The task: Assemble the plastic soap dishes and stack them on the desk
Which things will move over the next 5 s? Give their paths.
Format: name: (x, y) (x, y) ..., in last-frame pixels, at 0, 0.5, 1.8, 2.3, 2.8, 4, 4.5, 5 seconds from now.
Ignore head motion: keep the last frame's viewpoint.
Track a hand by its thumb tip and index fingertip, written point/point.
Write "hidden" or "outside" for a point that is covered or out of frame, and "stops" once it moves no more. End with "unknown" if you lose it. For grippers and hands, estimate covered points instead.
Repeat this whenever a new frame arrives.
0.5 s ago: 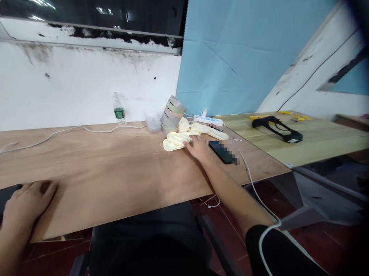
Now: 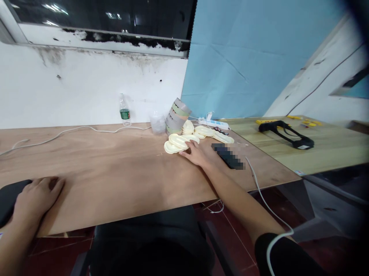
cream soap dish tray: (178, 141) (165, 141) (146, 149) (143, 149) (143, 147) (144, 147) (147, 144) (146, 143)
cream soap dish tray: (172, 148) (162, 150) (147, 149) (150, 151) (150, 152) (150, 151) (146, 150) (144, 147)
right hand: (180, 153)/(184, 143) (170, 154)/(171, 145) (156, 159)/(154, 146) (170, 146)/(174, 135) (212, 141)/(225, 139) (194, 139)/(201, 135) (155, 157)/(154, 145) (161, 151)/(164, 137)

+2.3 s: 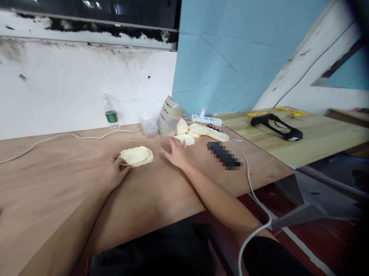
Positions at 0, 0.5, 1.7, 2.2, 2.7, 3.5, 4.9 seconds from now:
cream soap dish tray: (134, 155) (135, 153) (136, 153) (139, 149) (138, 148) (138, 148) (144, 175)
cream soap dish tray: (141, 161) (141, 160) (142, 159) (140, 159) (119, 150) stops
left hand: (129, 165)/(125, 164) (131, 165)/(128, 161) (132, 166)/(129, 161) (132, 162)/(130, 154) (130, 163)/(120, 155) (129, 161)/(118, 150) (136, 166)/(137, 167)
right hand: (164, 149)/(167, 136) (207, 140)/(220, 137) (189, 139)/(196, 134) (149, 163)/(147, 150) (154, 155)/(157, 139) (160, 155)/(160, 148) (153, 158)/(151, 149)

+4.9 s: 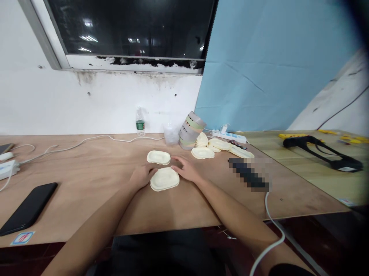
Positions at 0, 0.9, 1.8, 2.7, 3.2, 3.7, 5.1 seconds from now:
cream soap dish tray: (165, 179) (164, 179) (164, 179) (163, 186) (164, 185) (164, 185) (161, 180)
cream soap dish tray: (159, 157) (159, 157) (159, 157) (159, 157) (159, 157) (159, 157) (144, 154)
gray slotted soap dish body: (196, 120) (199, 112) (166, 163) (163, 175) (163, 175) (163, 176) (160, 172)
left hand: (157, 170)/(157, 172) (149, 163)/(142, 153) (155, 165)/(154, 155) (151, 172)/(154, 171) (154, 169)/(153, 174) unknown
right hand: (174, 165)/(172, 157) (200, 118)/(200, 117) (180, 153)/(174, 152) (170, 168)/(174, 174) (169, 166)/(174, 172) (169, 167)/(171, 171) (170, 167)/(170, 166)

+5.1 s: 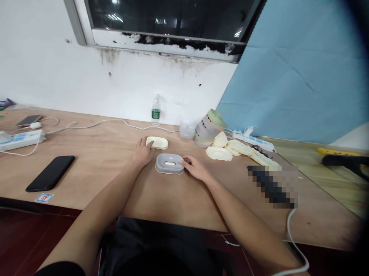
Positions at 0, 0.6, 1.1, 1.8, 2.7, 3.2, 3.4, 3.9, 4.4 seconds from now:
clear lid with sticker: hidden hidden (189, 127) (186, 123) (175, 154) (173, 157) (173, 158) (169, 159) (166, 157)
left hand: (154, 149)/(153, 142) (152, 151)/(150, 147) (169, 159)/(170, 151) unknown
right hand: (181, 161)/(181, 159) (181, 160)/(180, 159) (188, 128)/(187, 125) (187, 120)/(186, 117) (184, 149)/(183, 148) (181, 154)/(179, 154) (180, 155)/(178, 156) (179, 156)/(176, 160) (187, 153)/(186, 153)

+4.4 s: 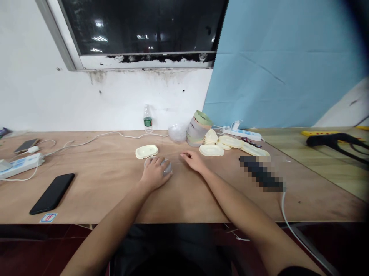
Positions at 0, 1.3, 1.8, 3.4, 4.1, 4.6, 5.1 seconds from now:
cream soap dish tray: (212, 150) (179, 158) (180, 177) (170, 168) (168, 174) stops
gray slotted soap dish body: (161, 169) (126, 151) stops
green slotted soap dish body: (202, 118) (202, 118) (202, 118) (196, 110) (170, 162) (167, 166) (167, 167)
clear lid with sticker: (160, 162) (126, 145) stops
left hand: (172, 174)/(170, 163) (155, 162)/(157, 158) (162, 172)/(163, 165) (171, 177)/(169, 170) (158, 161)/(159, 154) (157, 160)/(158, 161) (156, 162)/(155, 167)
right hand: (182, 155)/(181, 155) (176, 168)/(173, 162) (177, 169)/(176, 163) (196, 123)/(201, 117) (178, 155)/(177, 155) (174, 159)/(176, 167) (174, 161)/(174, 161)

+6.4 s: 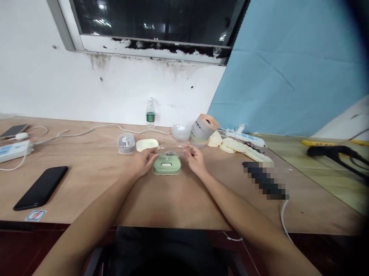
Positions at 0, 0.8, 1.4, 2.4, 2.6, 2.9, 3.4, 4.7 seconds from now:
cream soap dish tray: (147, 144) (147, 144) (147, 144) (147, 144) (147, 144) (153, 147) (168, 153) (170, 155)
green slotted soap dish body: (167, 165) (166, 165) (166, 165) (129, 133) (125, 137) (129, 135) (131, 134) (133, 134)
clear lid with sticker: (171, 151) (166, 158) (166, 158) (127, 130) (124, 134) (129, 132) (131, 129) (132, 130)
cream soap dish tray: (260, 158) (260, 158) (260, 158) (260, 158) (260, 158) (260, 158) (260, 158) (226, 165)
left hand: (156, 154)/(155, 146) (154, 154)/(154, 157) (156, 154)/(155, 158) (136, 142)/(117, 127) (133, 142)/(115, 132) (137, 142)/(120, 130) (136, 138)/(115, 128) (167, 166)/(165, 160)
right hand: (184, 149)/(184, 146) (175, 152)/(181, 162) (176, 152)/(177, 160) (172, 153)/(172, 149) (157, 152)/(156, 143) (157, 158)/(156, 149) (188, 153)/(187, 150) (193, 156)/(198, 153)

